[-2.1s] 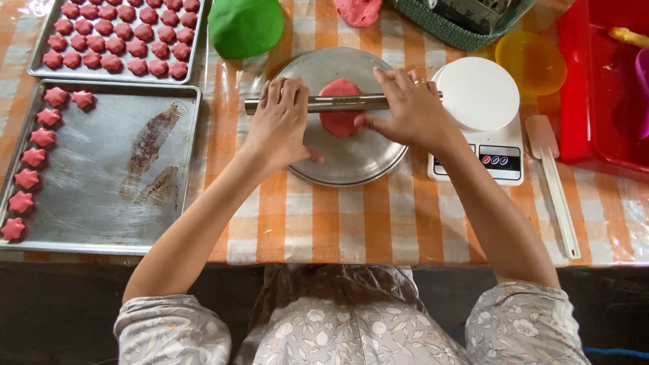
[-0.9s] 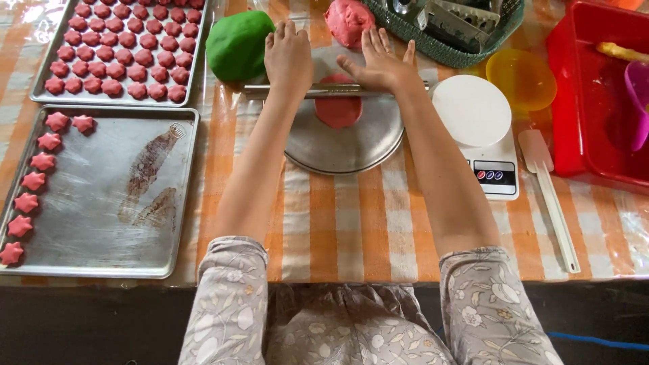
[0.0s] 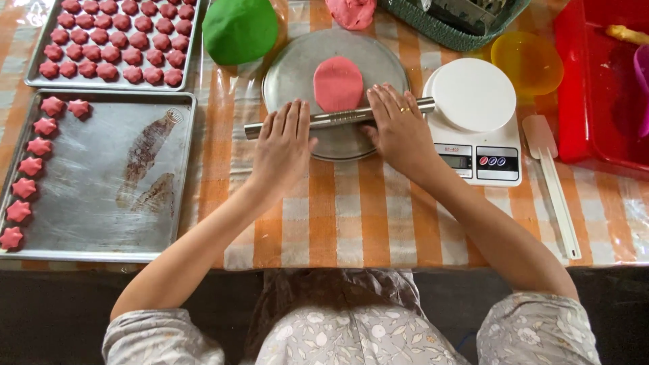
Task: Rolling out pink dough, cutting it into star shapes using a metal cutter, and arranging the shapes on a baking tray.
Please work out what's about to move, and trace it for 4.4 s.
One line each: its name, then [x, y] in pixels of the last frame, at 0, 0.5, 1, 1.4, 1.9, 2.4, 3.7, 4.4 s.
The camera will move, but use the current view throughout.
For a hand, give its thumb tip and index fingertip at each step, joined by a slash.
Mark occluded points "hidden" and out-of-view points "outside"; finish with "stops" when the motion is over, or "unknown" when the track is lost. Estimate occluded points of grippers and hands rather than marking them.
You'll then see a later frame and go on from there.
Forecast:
steel rolling pin: [340, 118] [342, 56] [339, 104] [342, 125] [341, 146] [338, 111] [339, 154] [337, 109]
flattened pink dough: [338, 85] [339, 93] [338, 138] [340, 143] [338, 145] [337, 125] [337, 140] [338, 126]
round metal plate: [336, 95] [339, 99] [337, 141] [331, 127] stops
left hand: [318, 143]/[305, 111] [306, 71]/[303, 53] [315, 195]/[308, 102] [307, 195]/[296, 119] [323, 185]/[303, 126] [316, 92]/[311, 66] [332, 198]/[304, 143] [294, 59]/[296, 38]
right hand: [362, 132]/[370, 98] [367, 65]/[378, 48] [365, 163]/[370, 83] [373, 182]/[381, 109] [360, 155]/[373, 109] [339, 90]/[355, 57] [351, 180]/[364, 131] [344, 55]/[364, 23]

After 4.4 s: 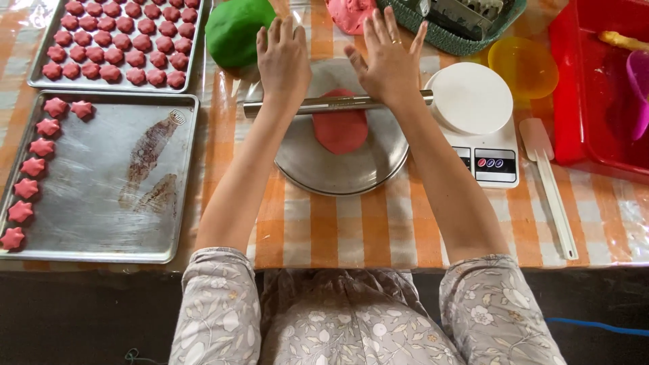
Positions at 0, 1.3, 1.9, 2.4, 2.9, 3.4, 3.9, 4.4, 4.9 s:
steel rolling pin: [339, 103] [337, 84] [338, 127] [337, 78] [340, 96] [342, 113] [340, 124] [340, 128] [336, 75]
flattened pink dough: [340, 121] [337, 94] [338, 110] [336, 115] [337, 115] [339, 116] [337, 114] [338, 113] [336, 94]
left hand: [296, 53]/[299, 32] [319, 75]/[302, 72] [290, 138]/[297, 124] [292, 89]/[294, 72] [309, 176]/[307, 89] [305, 172]/[293, 104] [305, 174]/[292, 114] [325, 151]/[308, 112] [310, 41]/[302, 30]
right hand: [347, 48]/[366, 18] [350, 80]/[359, 61] [381, 133]/[372, 117] [380, 90]/[375, 66] [368, 164]/[373, 85] [372, 165]/[376, 105] [372, 167]/[377, 114] [352, 146]/[368, 102] [337, 45]/[359, 14]

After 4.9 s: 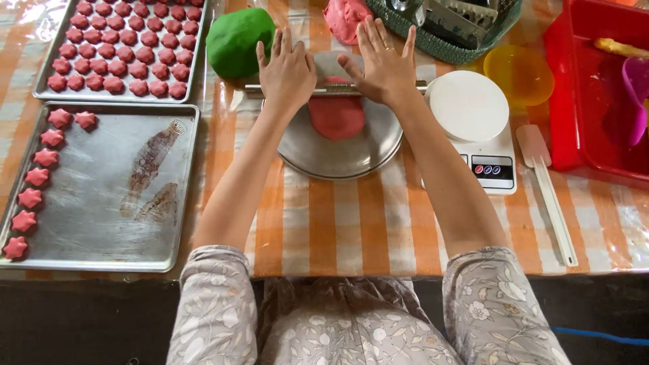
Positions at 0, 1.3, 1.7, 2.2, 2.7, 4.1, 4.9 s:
steel rolling pin: [336, 89] [337, 75] [336, 84] [343, 133] [336, 92] [338, 75] [343, 147]
flattened pink dough: [336, 107] [336, 104] [336, 102] [338, 116] [337, 111] [338, 109] [343, 144]
round metal plate: [337, 115] [337, 115] [337, 115] [337, 115] [337, 115] [337, 115] [338, 151]
left hand: [310, 57]/[303, 46] [316, 19]/outside [325, 43]/[314, 30] [335, 149]/[312, 111] [313, 49]/[308, 26] [313, 23]/[308, 8] [339, 201]/[321, 126]
right hand: [337, 62]/[358, 31] [355, 14]/outside [347, 43]/[358, 21] [351, 146]/[360, 101] [344, 43]/[363, 14] [367, 16]/[377, 4] [355, 178]/[364, 120]

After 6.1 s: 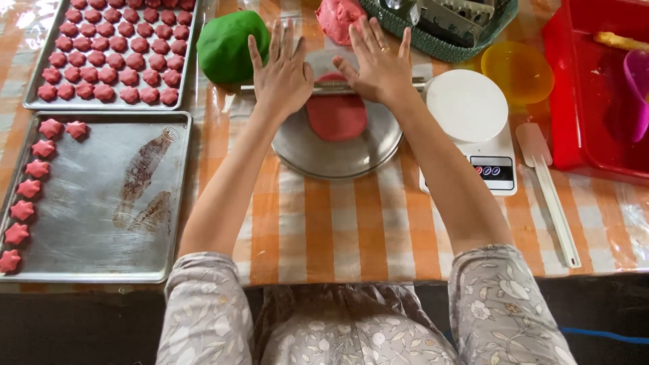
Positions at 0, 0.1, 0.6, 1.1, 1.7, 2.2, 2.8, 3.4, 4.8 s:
steel rolling pin: [334, 87] [333, 87] [336, 109] [337, 121] [337, 89] [332, 73] [332, 85] [334, 108] [405, 56]
left hand: [311, 67]/[307, 42] [309, 60]/[306, 45] [328, 144]/[307, 98] [329, 136]/[307, 91] [283, 100]/[308, 76] [319, 143]/[306, 65] [317, 152]/[300, 70] [317, 158]/[306, 103] [340, 77]/[335, 71]
right hand: [332, 65]/[349, 33] [332, 56]/[351, 28] [345, 136]/[357, 86] [357, 135]/[370, 88] [384, 99]/[381, 81] [356, 108]/[368, 57] [363, 104]/[374, 64] [385, 120]/[378, 93] [407, 134]/[409, 131]

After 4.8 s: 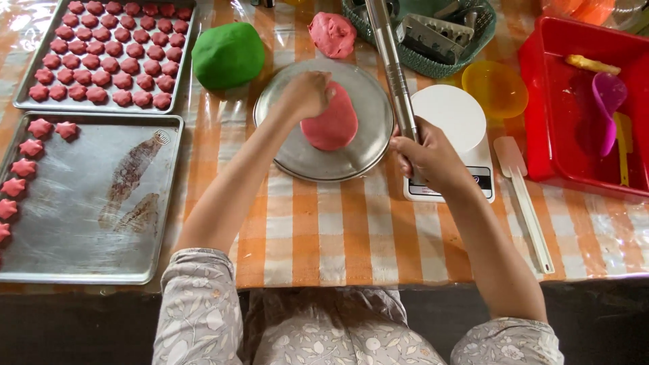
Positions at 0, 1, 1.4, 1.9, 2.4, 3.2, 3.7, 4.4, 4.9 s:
steel rolling pin: [392, 67] [393, 90] [385, 90] [384, 91] [383, 89] [316, 126] [318, 140] [313, 97] [318, 136]
flattened pink dough: [329, 117] [327, 118] [322, 120] [318, 40] [314, 106] [310, 111] [310, 110] [313, 105] [310, 101]
left hand: [332, 86]/[327, 79] [331, 95]/[325, 91] [330, 97]/[331, 86] [335, 40]/[333, 40] [333, 100]/[325, 73] [294, 148]/[286, 114] [301, 172]/[283, 135] [285, 37]/[277, 24] [313, 152]/[292, 111]
right hand: [393, 139]/[395, 137] [374, 144]/[377, 133] [370, 146]/[374, 133] [367, 147]/[374, 131] [370, 148]/[372, 134] [354, 138]/[352, 122] [352, 149]/[356, 138] [336, 39]/[349, 23] [344, 145]/[347, 108]

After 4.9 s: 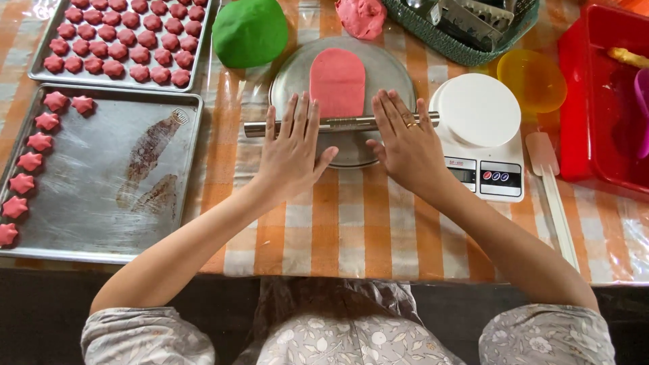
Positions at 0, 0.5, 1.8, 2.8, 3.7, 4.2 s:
steel rolling pin: [342, 125] [337, 79] [339, 62] [375, 113] [598, 97] hidden
flattened pink dough: [337, 87] [335, 94] [336, 93] [335, 119] stops
round metal plate: [342, 102] [342, 102] [342, 102] [343, 123] [343, 134] [342, 137]
left hand: [336, 142]/[316, 98] [319, 17]/outside [323, 1]/outside [346, 35]/[338, 38] [341, 56]/[341, 65] [325, 50]/[339, 67]
right hand: [368, 136]/[374, 96] [365, 16]/outside [366, 0]/outside [417, 111]/[416, 108] [601, 134]/[603, 127] [605, 135]/[599, 124]

